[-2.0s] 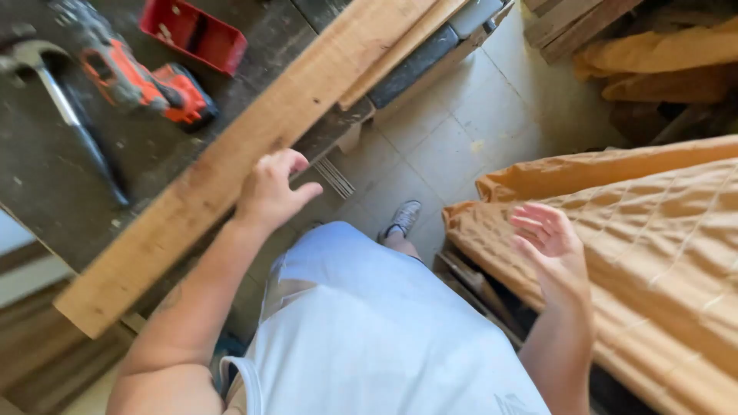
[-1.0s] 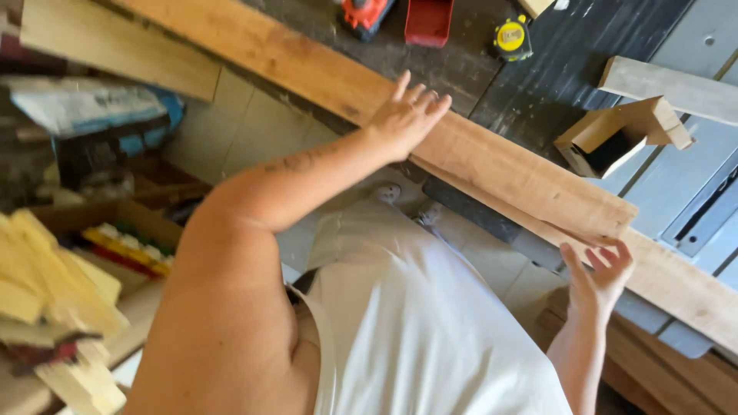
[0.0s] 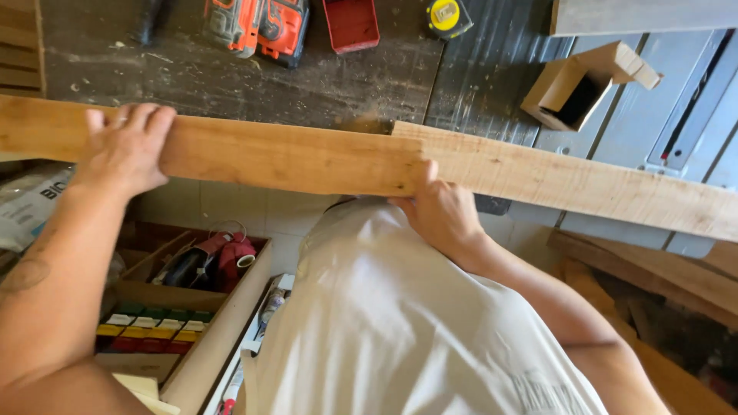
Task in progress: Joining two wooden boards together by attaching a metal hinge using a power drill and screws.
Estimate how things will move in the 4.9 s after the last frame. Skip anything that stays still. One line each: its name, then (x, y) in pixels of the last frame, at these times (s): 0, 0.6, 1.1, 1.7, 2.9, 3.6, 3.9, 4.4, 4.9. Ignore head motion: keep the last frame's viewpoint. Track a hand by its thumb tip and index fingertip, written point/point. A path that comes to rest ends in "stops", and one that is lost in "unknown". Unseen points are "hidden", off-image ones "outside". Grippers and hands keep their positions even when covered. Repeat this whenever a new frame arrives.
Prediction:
darker orange-brown wooden board: (190, 148) (181, 120) (191, 116) (194, 116) (175, 108) (179, 113) (159, 97) (154, 93) (167, 110)
pale wooden board: (600, 190) (600, 190) (581, 187) (573, 185) (566, 181) (562, 182) (522, 175) (557, 183) (561, 171)
left hand: (168, 186)/(170, 112) (137, 134)/(154, 83) (150, 138)/(158, 75) (147, 131)/(164, 73) (137, 125)/(143, 68) (144, 132)/(146, 66) (146, 118)/(155, 62) (140, 112)/(151, 57) (142, 123)/(146, 62)
right hand: (391, 200)/(430, 174) (360, 186)/(377, 176) (375, 180)/(386, 105) (371, 170)/(385, 119) (367, 168)/(380, 118) (369, 166)/(383, 121) (376, 174)/(391, 123) (370, 179)/(396, 112) (365, 166)/(383, 119)

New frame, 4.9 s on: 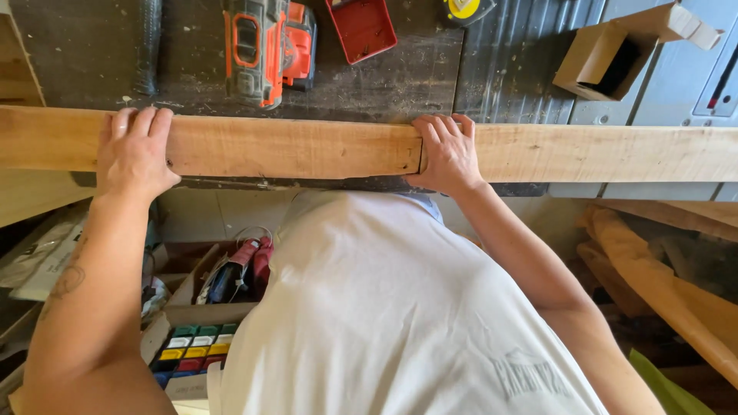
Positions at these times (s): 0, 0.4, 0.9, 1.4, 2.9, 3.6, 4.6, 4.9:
darker orange-brown wooden board: (184, 145) (193, 150) (193, 144) (191, 154) (138, 140) stops
pale wooden board: (617, 153) (616, 157) (617, 158) (611, 159) (634, 154) stops
metal hinge: hidden hidden hidden hidden hidden outside (198, 148) (177, 63)
claw hammer with black grip: (150, 29) (150, 29) (150, 29) (150, 29) (150, 29) (150, 29) outside outside
left hand: (174, 174)/(166, 114) (174, 173)/(164, 118) (169, 161)/(163, 107) (174, 174)/(165, 118) (236, 204)/(228, 189) (215, 232)/(217, 228) (169, 65)/(146, 49) outside
right hand: (405, 177)/(417, 127) (405, 177)/(417, 127) (405, 177)/(419, 123) (406, 175)/(418, 122) outside outside (227, 140)/(234, 141) (210, 71)/(210, 66)

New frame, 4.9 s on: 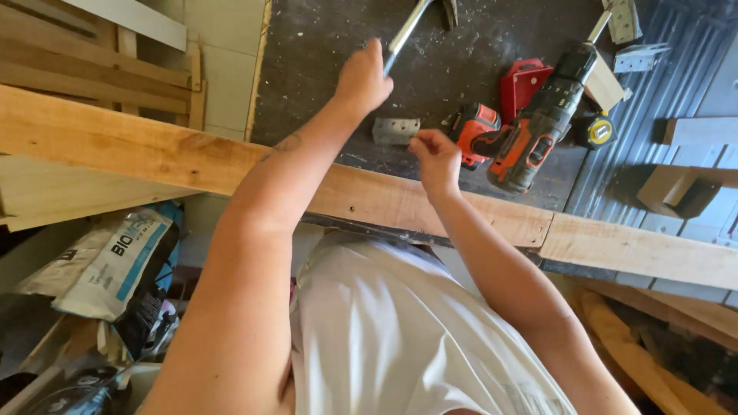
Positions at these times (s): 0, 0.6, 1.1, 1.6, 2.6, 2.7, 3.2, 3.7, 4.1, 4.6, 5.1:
metal hinge: (395, 131) (378, 65) (373, 61) (376, 59) (379, 61) (379, 61) (384, 101) (375, 74) stops
claw hammer with black grip: (398, 44) (259, 52) (282, 88) (307, 66) (318, 67) (318, 73) (273, 73) (290, 83) (326, 93) (331, 88) (316, 94)
left hand: (383, 77)/(376, 57) (274, 95)/(273, 68) (295, 122)/(290, 107) (315, 91)/(301, 102) (318, 90)/(301, 102) (318, 95)/(304, 108) (283, 100)/(273, 115) (298, 112)/(284, 119) (331, 108)/(314, 122) (334, 105)/(317, 125) (321, 115)/(301, 134)
right hand: (413, 141)/(414, 137) (388, 89)/(413, 79) (377, 96)/(385, 58) (374, 104)/(386, 58) (360, 111)/(387, 58) (359, 110)/(386, 56) (414, 95)/(388, 65) (375, 105)/(390, 69) (361, 115)/(392, 76) (353, 125)/(389, 73) (352, 124)/(390, 72)

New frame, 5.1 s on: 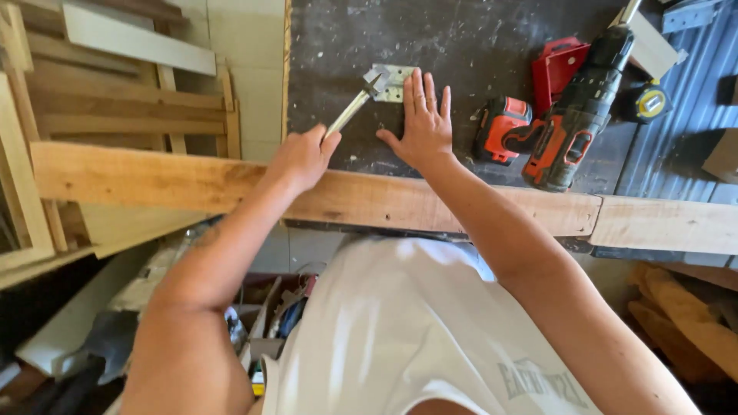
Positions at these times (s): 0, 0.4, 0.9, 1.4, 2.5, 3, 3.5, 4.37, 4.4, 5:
darker orange-brown wooden board: (317, 198) (317, 198) (317, 198) (317, 198) (317, 198) (317, 198) (317, 198) (317, 198) (317, 198) (425, 206)
pale wooden board: (701, 226) (701, 226) (701, 226) (701, 226) (701, 226) (701, 226) (701, 226) (701, 226) (701, 226) outside
metal hinge: (394, 84) (392, 85) (392, 86) (394, 85) (397, 167) (524, 228) (609, 225) (605, 219) stops
claw hammer with black grip: (337, 124) (331, 130) (349, 115) (335, 104) (348, 48) (386, 62) stops
left hand: (344, 138)/(328, 156) (329, 140)/(314, 162) (347, 125)/(335, 149) (338, 112)/(325, 133) (340, 67)/(323, 66) (463, 230)/(479, 204) (573, 238)/(601, 209) (573, 232)/(590, 206) (574, 233)/(590, 206) (570, 238)/(594, 200)
right hand: (375, 136)/(407, 79) (375, 132)/(407, 79) (373, 138)/(407, 78) (373, 145)/(406, 79) (415, 171)/(420, 165) (532, 229)/(536, 215) (615, 226)/(630, 209) (612, 226)/(629, 205) (613, 226)/(629, 206) (600, 247)/(628, 205)

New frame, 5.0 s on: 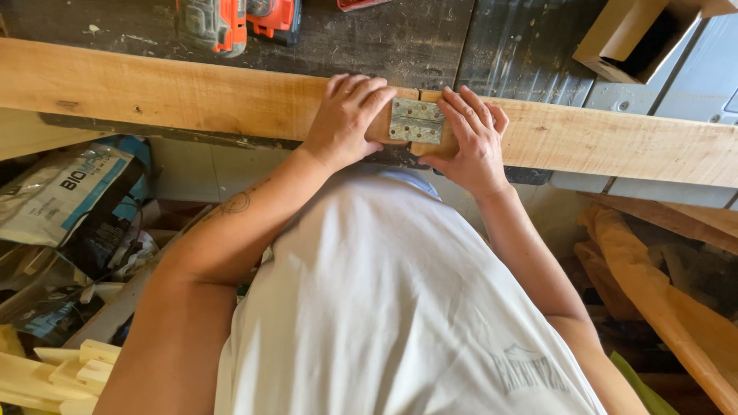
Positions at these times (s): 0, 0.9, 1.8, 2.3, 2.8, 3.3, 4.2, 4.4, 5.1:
darker orange-brown wooden board: (190, 95) (189, 99) (150, 93) stops
orange and grey cordless drill: (226, 21) (226, 21) (226, 21) (226, 21) (226, 21) (220, 8) (234, 82) (300, 172) (308, 195)
small black screw: hidden hidden hidden hidden hidden hidden (520, 109) (468, 120) (449, 129)
left hand: (385, 146)/(393, 91) (391, 152)/(404, 82) (400, 145)/(410, 100) (408, 140)/(404, 87) (313, 103)/(299, 90) (254, 44)/outside (97, 91)/(242, 44) (309, 188)/(283, 182) (304, 193)/(285, 204)
right hand: (414, 158)/(439, 101) (419, 160)/(438, 100) (418, 140)/(436, 102) (573, 83)/(568, 78) (642, 56)/(654, 41) (640, 74)/(653, 53) (521, 112)/(533, 109) (472, 122)/(475, 112) (451, 127)/(451, 122)

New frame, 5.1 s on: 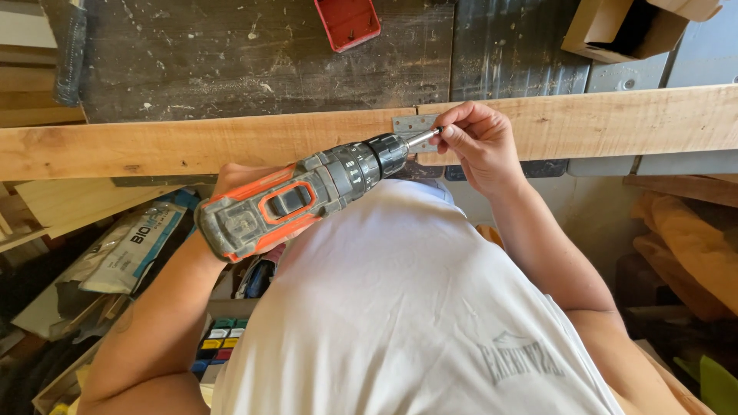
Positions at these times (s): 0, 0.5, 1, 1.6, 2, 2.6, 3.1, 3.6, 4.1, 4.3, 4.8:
orange and grey cordless drill: (302, 194) (347, 178) (400, 142) (405, 145) (410, 140) (423, 126) (430, 123) (424, 119) (429, 114) (444, 113) (448, 119)
small black screw: (442, 129) (402, 132) hidden hidden hidden hidden hidden hidden hidden hidden hidden
left hand: (310, 201)/(295, 213) (322, 200)/(313, 182) (375, 166)/(325, 166) (387, 161)/(330, 169) (379, 164)/(337, 167) (371, 159)/(341, 163) (376, 162)/(336, 167) (377, 162)/(338, 165) (394, 157)/(355, 155) (412, 149)/(375, 150) (407, 153)/(371, 154)
right hand: (443, 127)/(442, 123) (403, 130)/(399, 130) (397, 117)/(389, 119) (400, 114)/(393, 119) (401, 169)/(401, 142) (422, 157)/(399, 141) (421, 154)/(402, 140) (419, 154)/(401, 141) (424, 154)/(402, 140) (424, 154)/(401, 140) (411, 157)/(401, 139)

